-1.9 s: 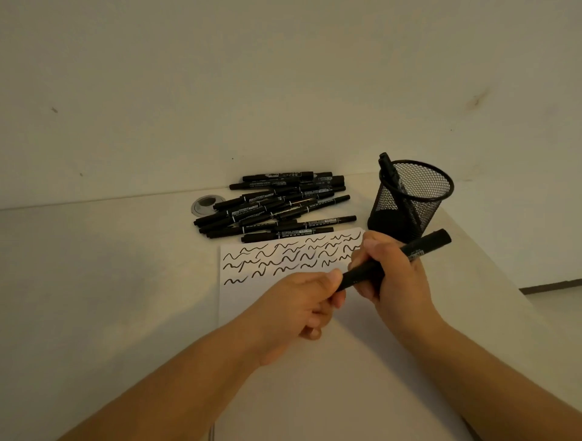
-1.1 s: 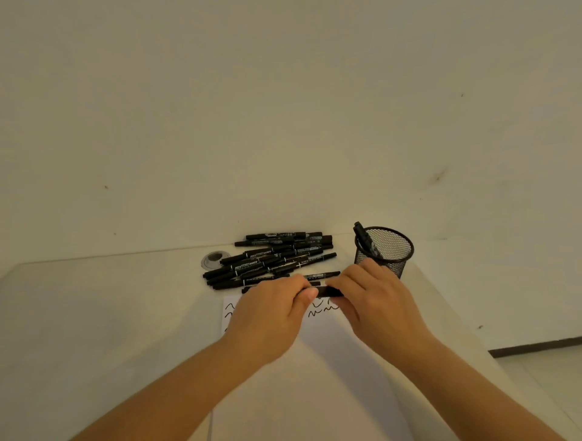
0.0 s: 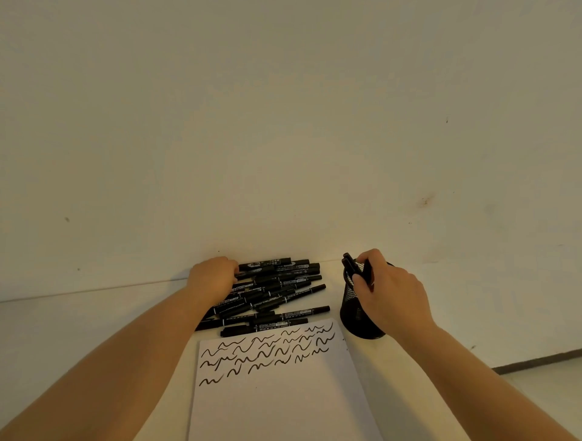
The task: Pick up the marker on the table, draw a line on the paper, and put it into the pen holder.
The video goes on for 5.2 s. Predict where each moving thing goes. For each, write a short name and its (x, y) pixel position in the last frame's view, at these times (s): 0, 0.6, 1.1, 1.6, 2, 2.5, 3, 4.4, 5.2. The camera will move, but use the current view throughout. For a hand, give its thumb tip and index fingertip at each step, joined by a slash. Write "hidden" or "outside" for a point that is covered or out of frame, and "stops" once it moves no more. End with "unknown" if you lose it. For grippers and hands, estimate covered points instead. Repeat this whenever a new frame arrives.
black marker: (259, 272) (304, 322) (322, 410) (342, 429) (382, 370) (295, 351) (250, 367) (261, 366) (259, 393)
black marker cap: hidden hidden hidden hidden (244, 397) (182, 438) (188, 432) (200, 403) (207, 423)
left hand: (231, 274)/(236, 267) (288, 331)/(294, 325) (280, 427)/(280, 412) outside (242, 396)/(247, 428) outside/(197, 422) (188, 436)/(205, 419) (213, 407)/(212, 403) (212, 422)/(216, 424)
right hand: (356, 269)/(360, 256) (309, 342)/(309, 334) (323, 379)/(316, 407) (313, 401)/outside (350, 357)/(346, 368) (263, 348)/(260, 356) (228, 367)/(229, 370) (254, 349)/(240, 373) (249, 367)/(248, 399)

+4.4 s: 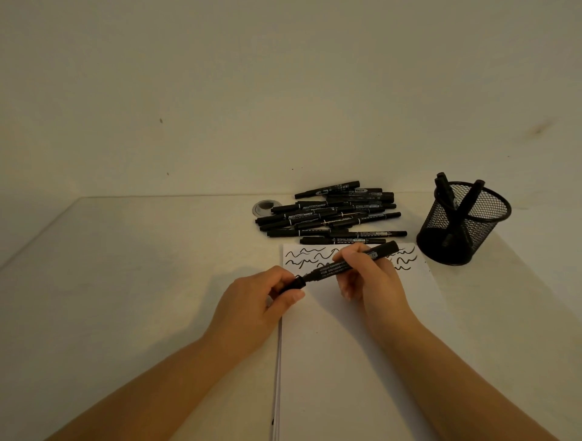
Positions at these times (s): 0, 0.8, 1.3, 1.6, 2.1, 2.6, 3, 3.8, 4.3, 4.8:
black marker: (351, 262) (349, 283) (349, 291) (349, 286) (341, 260) (474, 145) (473, 169) (466, 202) (463, 206) (463, 206)
black marker: (327, 189) (327, 189) (327, 189) (327, 189) (327, 189) (327, 189) (327, 189) (329, 186) (366, 173) (385, 261)
black marker cap: (292, 286) (302, 299) hidden hidden hidden hidden hidden hidden hidden hidden
left hand: (303, 290)/(302, 287) (310, 296)/(307, 304) (309, 307)/(313, 330) (308, 303)/(322, 317) (329, 259)/(335, 267) (349, 154)/(351, 160) (313, 180)/(314, 180) (312, 184)/(310, 182) (342, 181)/(347, 174) (349, 261)/(350, 247)
right hand: (341, 250)/(333, 263) (336, 264)/(340, 286) (332, 277)/(341, 293) (328, 268)/(335, 287) (349, 261)/(346, 248) (465, 138)/(473, 123) (463, 164)/(477, 151) (455, 189)/(459, 171) (413, 192)/(407, 197) (383, 241)/(349, 255)

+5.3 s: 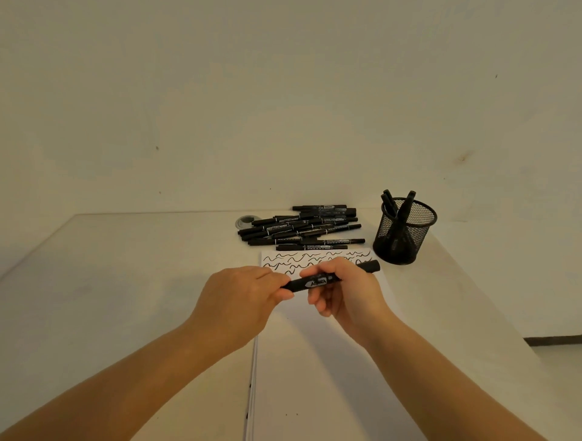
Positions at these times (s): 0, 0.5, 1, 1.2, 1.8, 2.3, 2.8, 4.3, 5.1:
black marker: (329, 276) (389, 265) (324, 255) (322, 261) (319, 266) (330, 254) (316, 268) (297, 272) (311, 270)
black marker cap: hidden (275, 319) (272, 291) (269, 293) (268, 294) (265, 293) (265, 293) hidden hidden
left hand: (292, 289)/(284, 291) (277, 311)/(281, 337) (275, 294)/(279, 296) (272, 295)/(278, 296) (272, 298)/(279, 299) (271, 298)/(275, 295) (272, 297)/(274, 297) (261, 290)/(264, 310) (279, 268)/(281, 286)
right hand: (318, 265)/(300, 280) (366, 258)/(360, 269) (303, 253)/(301, 254) (305, 255)/(301, 260) (299, 263)/(301, 268) (312, 249)/(311, 253) (312, 255)/(301, 266) (284, 266)/(287, 277) (313, 267)/(307, 262)

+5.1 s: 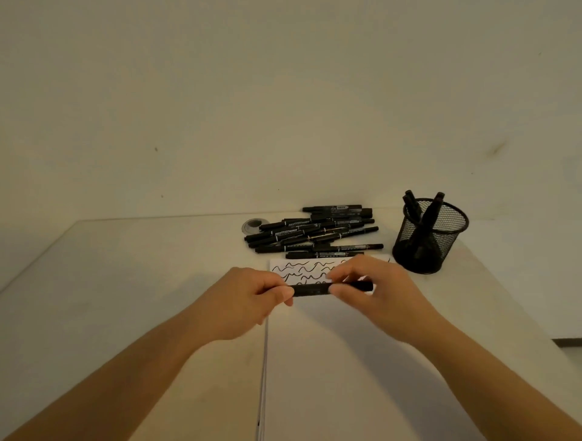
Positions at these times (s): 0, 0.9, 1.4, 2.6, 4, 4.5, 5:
black marker: (326, 288) (470, 170) (437, 213) (452, 226) stops
black marker: (332, 208) (332, 208) (335, 209) (355, 200) (327, 254) (314, 270) (332, 263)
left hand: (289, 285)/(292, 307) (321, 189)/(323, 187) (325, 204)/(320, 203) (338, 205)/(338, 202) (298, 300)/(302, 315) (295, 299)/(300, 308) (292, 300)/(292, 314)
right hand: (328, 286)/(321, 280) (473, 150)/(493, 128) (438, 199)/(439, 180) (362, 228)/(360, 226) (303, 252)/(300, 252) (292, 268)/(296, 269) (310, 259)/(314, 262)

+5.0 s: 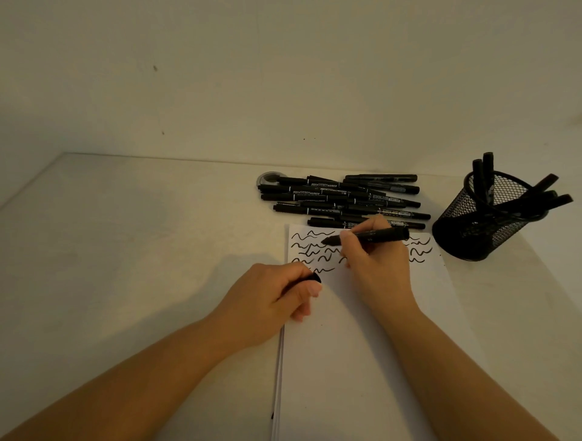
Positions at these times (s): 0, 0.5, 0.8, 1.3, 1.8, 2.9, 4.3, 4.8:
black marker: (366, 237) (374, 240) (354, 252) (366, 260) (370, 266) (454, 199) (501, 192) hidden
black marker: (381, 185) (381, 185) (381, 185) (381, 185) (381, 185) (381, 185) (389, 164) (428, 199)
black marker cap: (309, 279) (302, 269) (300, 272) (308, 277) hidden hidden hidden hidden
left hand: (322, 282)/(320, 299) (311, 271)/(313, 282) (315, 274)/(313, 286) (323, 275)/(315, 280) (326, 292)/(319, 312) (471, 175)/(443, 177) (384, 160)/(375, 158) (407, 207)/(407, 200)
right hand: (341, 231)/(348, 236) (365, 224)/(356, 239) (345, 239)/(340, 252) (344, 241)/(338, 266) (339, 255)/(342, 280) (430, 209)/(432, 192) (491, 180)/(490, 168) (431, 200)/(430, 201)

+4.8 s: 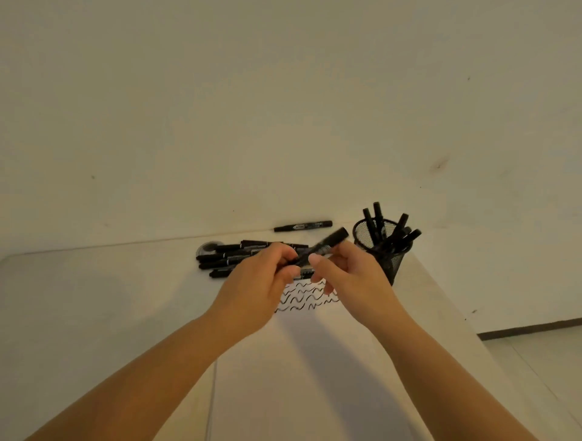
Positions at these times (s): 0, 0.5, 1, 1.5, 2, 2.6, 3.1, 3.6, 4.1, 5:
black marker: (314, 252) (292, 318) (302, 327) (342, 313) (309, 290) (294, 299) (318, 287) (323, 305) (315, 310) (317, 331)
black marker cap: hidden hidden hidden (220, 342) (276, 367) (274, 367) (269, 357) (263, 346) stops
left hand: (296, 262)/(298, 255) (259, 333)/(255, 322) (259, 340)/(254, 360) (225, 334)/(225, 365) (283, 366)/(283, 369) (278, 369)/(279, 369) (277, 359)/(272, 368) (270, 350)/(268, 363) (271, 348)/(266, 364) (266, 345)/(270, 350)
right hand: (310, 255)/(310, 255) (283, 298)/(278, 320) (284, 313)/(278, 340) (314, 301)/(315, 321) (287, 288)/(283, 296) (270, 303)/(269, 308) (293, 283)/(293, 292) (314, 290)/(305, 308) (303, 301)/(295, 317) (297, 316)/(288, 341)

